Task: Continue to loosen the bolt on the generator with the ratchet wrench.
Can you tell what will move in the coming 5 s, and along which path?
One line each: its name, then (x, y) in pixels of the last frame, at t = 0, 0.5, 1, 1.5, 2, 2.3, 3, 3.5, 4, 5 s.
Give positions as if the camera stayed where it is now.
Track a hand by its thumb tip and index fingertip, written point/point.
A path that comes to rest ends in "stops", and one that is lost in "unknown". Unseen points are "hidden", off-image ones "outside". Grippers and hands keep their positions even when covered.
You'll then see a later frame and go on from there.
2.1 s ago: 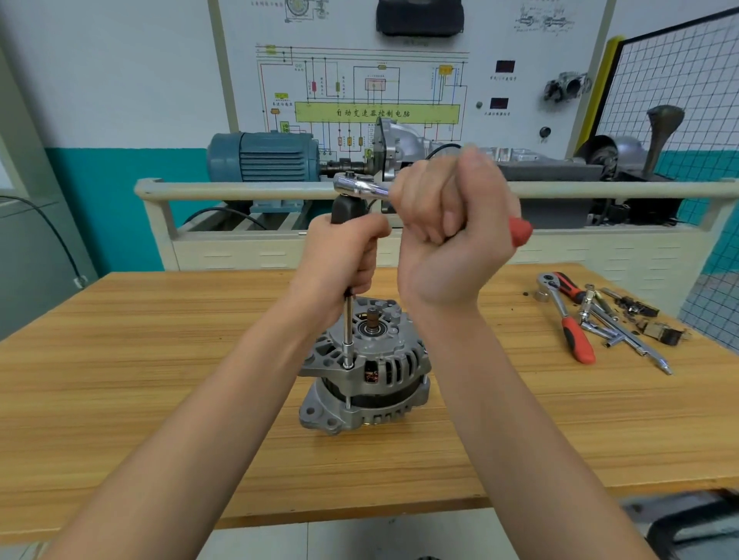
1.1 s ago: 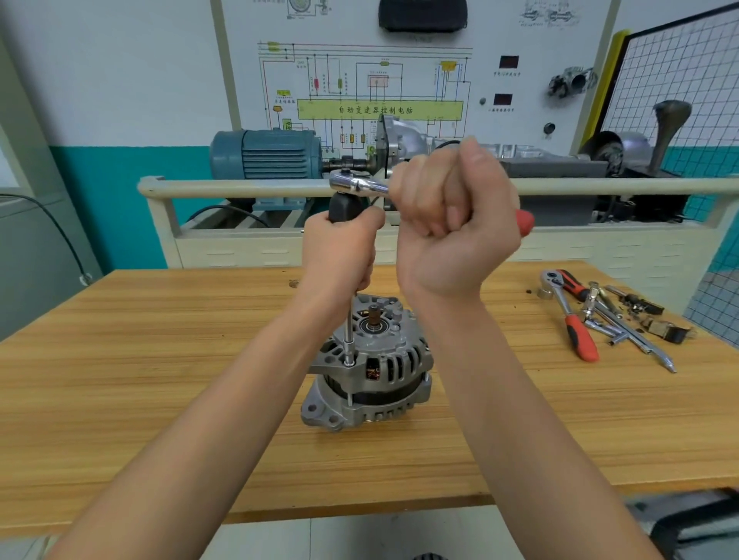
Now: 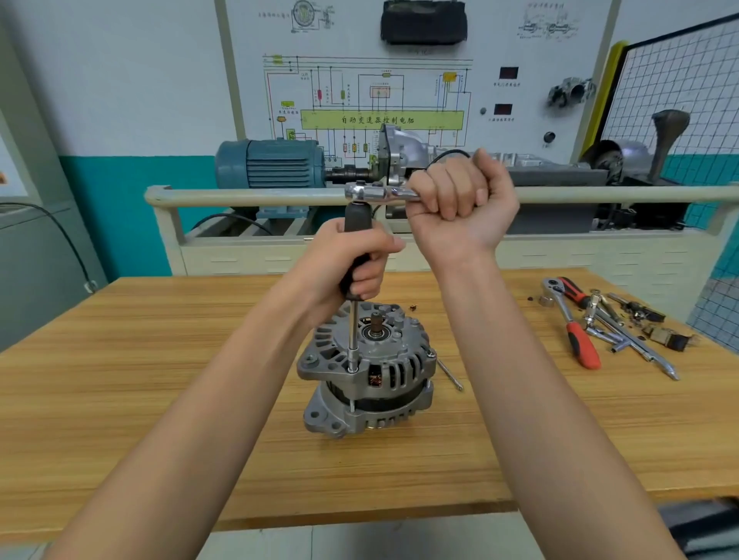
red-handled ratchet wrench with black-grip extension: (358, 216) (354, 217) (353, 221) (347, 222) (353, 215) (347, 214) (341, 217) (341, 214) (332, 216) (343, 216)
left hand: (408, 250)/(367, 258) (382, 241)/(363, 243) (416, 261)/(369, 261) (404, 255)/(371, 256) (391, 236)/(365, 241) (385, 237)/(360, 238) (371, 235)/(357, 254) (394, 238)/(349, 247) (379, 236)/(345, 243) (393, 245)/(351, 256)
right hand: (470, 157)/(484, 204) (419, 165)/(431, 210) (466, 156)/(480, 205) (461, 148)/(481, 213) (461, 158)/(482, 225) (447, 147)/(476, 216) (413, 168)/(424, 240) (453, 157)/(466, 204) (436, 150)/(455, 222) (456, 152)/(472, 204)

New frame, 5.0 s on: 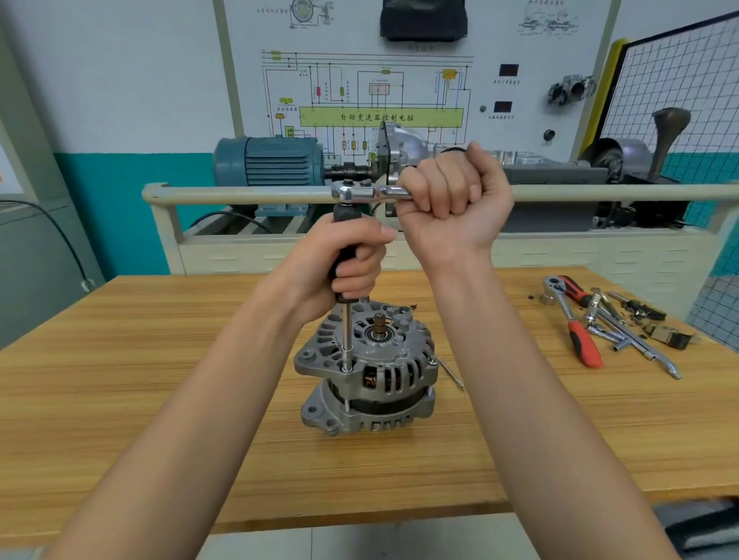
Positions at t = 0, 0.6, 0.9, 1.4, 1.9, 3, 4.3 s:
left hand: (398, 243)/(355, 255) (384, 236)/(354, 246) (394, 235)/(352, 251) (382, 235)/(346, 247) (388, 232)/(347, 251) (369, 234)/(352, 253) (396, 243)/(354, 257)
right hand: (462, 149)/(478, 201) (443, 150)/(453, 222) (459, 151)/(473, 200) (424, 156)/(442, 230) (458, 148)/(474, 210) (401, 157)/(415, 191) (461, 149)/(476, 199)

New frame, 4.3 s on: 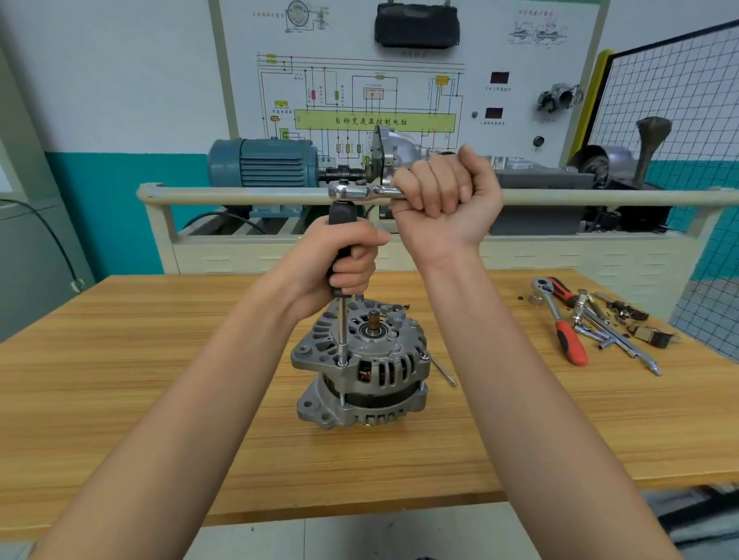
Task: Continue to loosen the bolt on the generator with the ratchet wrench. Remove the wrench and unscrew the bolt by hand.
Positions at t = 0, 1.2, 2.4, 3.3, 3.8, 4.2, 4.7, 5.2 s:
red-handled ratchet wrench with black-grip extension: (342, 214) (339, 217) (338, 215) (341, 211) (347, 213) (343, 215) (330, 198) (259, 104)
long steel bolt: (342, 398) (342, 398) (342, 398) (342, 398) (342, 396) (340, 395) (340, 385) (352, 318)
small chrome socket: (342, 353) (340, 353) (339, 353) (341, 351) (342, 354) (340, 354) (339, 349) (332, 276)
left hand: (392, 242)/(352, 255) (370, 237)/(351, 245) (379, 243)/(341, 258) (377, 241)/(343, 251) (382, 241)/(347, 253) (380, 242)/(349, 253) (377, 216)/(340, 232) (323, 112)/(283, 148)
right hand: (453, 153)/(466, 200) (405, 168)/(420, 204) (448, 149)/(462, 192) (336, 332)/(332, 312) (338, 335)/(334, 337) (326, 351)/(327, 344) (332, 332)/(319, 331) (332, 292)/(317, 278)

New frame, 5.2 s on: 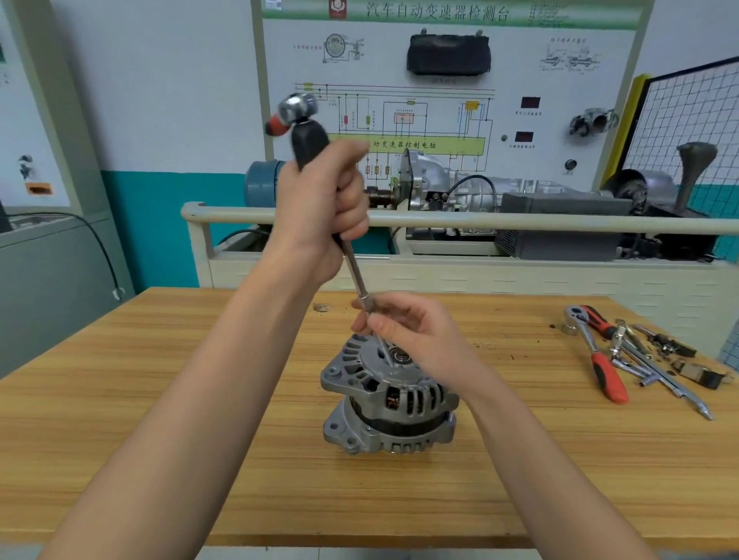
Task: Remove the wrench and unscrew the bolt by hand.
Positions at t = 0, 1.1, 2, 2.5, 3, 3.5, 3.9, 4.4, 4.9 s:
red-handled ratchet wrench with black-grip extension: (309, 143) (245, 309) (270, 329) (285, 307) (301, 322) (291, 320) (335, 266) (412, 299) (394, 352)
long steel bolt: (385, 345) (423, 302) (431, 291) (443, 293) (450, 285) (446, 301) (434, 314) (444, 312) (438, 315)
small chrome socket: (367, 304) (386, 303) (400, 299) (407, 299) (417, 290) (423, 307) (426, 328) (444, 330) (444, 323)
left hand: (367, 150)/(329, 184) (308, 264)/(313, 303) (342, 264)/(350, 314) (354, 259)/(358, 299) (363, 281)/(366, 310) (357, 284)/(361, 316) (390, 312)/(376, 333) (399, 329)/(381, 350) (385, 369)/(336, 351)
right hand: (365, 318)/(351, 304) (418, 287)/(404, 289) (474, 264)/(444, 274) (484, 268)/(458, 282) (499, 267)/(471, 276) (497, 272)/(478, 280) (440, 249)/(426, 268) (405, 242)/(405, 242) (402, 323)/(402, 313)

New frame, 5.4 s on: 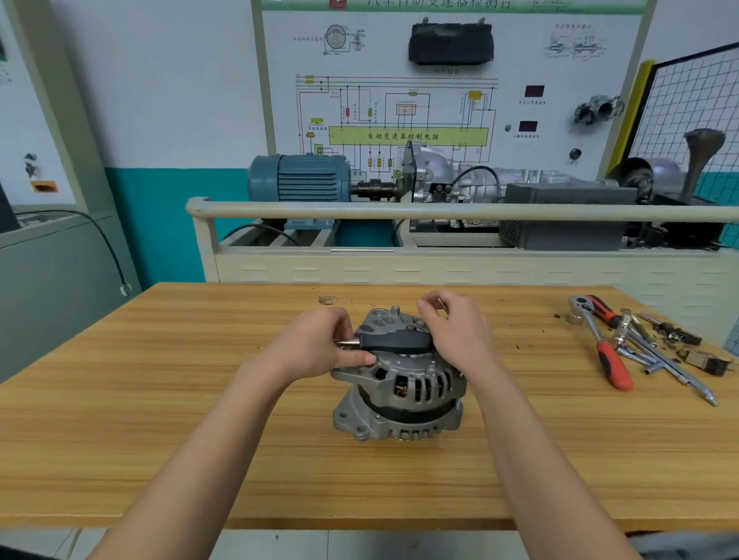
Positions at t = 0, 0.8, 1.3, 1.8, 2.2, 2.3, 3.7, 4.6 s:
long steel bolt: (442, 304) (461, 262) (440, 258) (435, 271) (424, 265) (423, 266) (431, 251) (435, 274)
small chrome socket: (448, 302) (444, 279) (416, 280) (424, 281) hidden hidden (419, 275) (426, 280)
left hand: (376, 358)/(349, 340) (469, 290)/(449, 301) (433, 273)/(436, 289) (425, 279)/(424, 301) (412, 265)/(414, 296) (405, 274)/(409, 290) (424, 276)/(424, 301) (423, 283)/(423, 312)
right hand: (419, 299)/(417, 297) (503, 197)/(491, 233) (470, 219)/(445, 227) (445, 228)/(440, 236) (424, 221)/(435, 221) (433, 233)/(438, 226) (441, 208)/(422, 220) (451, 221)/(454, 230)

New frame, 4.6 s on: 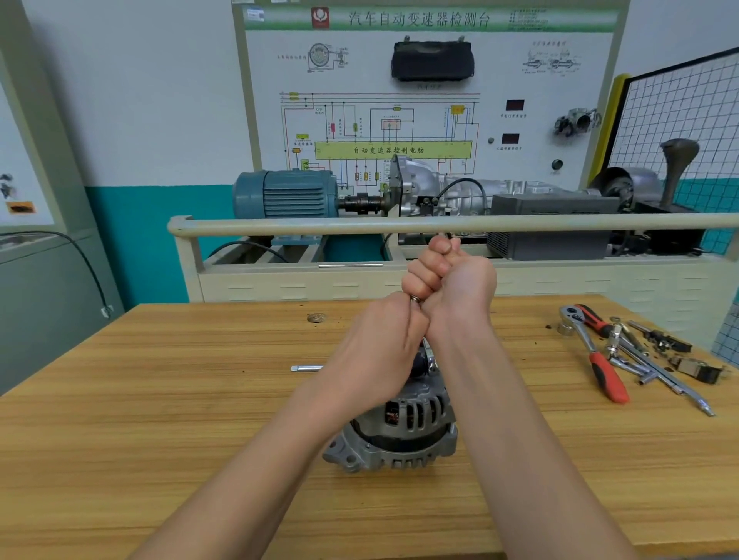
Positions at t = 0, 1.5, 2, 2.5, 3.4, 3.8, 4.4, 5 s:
long steel bolt: (424, 294) (477, 344) (494, 434) (508, 425) (510, 412) (495, 419) stops
small chrome socket: (415, 301) (456, 357) (481, 454) (489, 442) (500, 427) (488, 427) stops
left hand: (411, 305)/(412, 336) (473, 355)/(457, 378) (485, 455)/(490, 472) (498, 432)/(517, 465) (501, 422)/(498, 432) (488, 420)/(497, 440) (484, 421)/(497, 447) (491, 424)/(500, 440)
right hand: (438, 239)/(441, 250) (507, 292)/(491, 296) (499, 376)/(484, 389) (505, 385)/(498, 395) (519, 373)/(503, 380) (501, 376)/(497, 386) (498, 382)/(502, 386) (496, 364)/(497, 380)

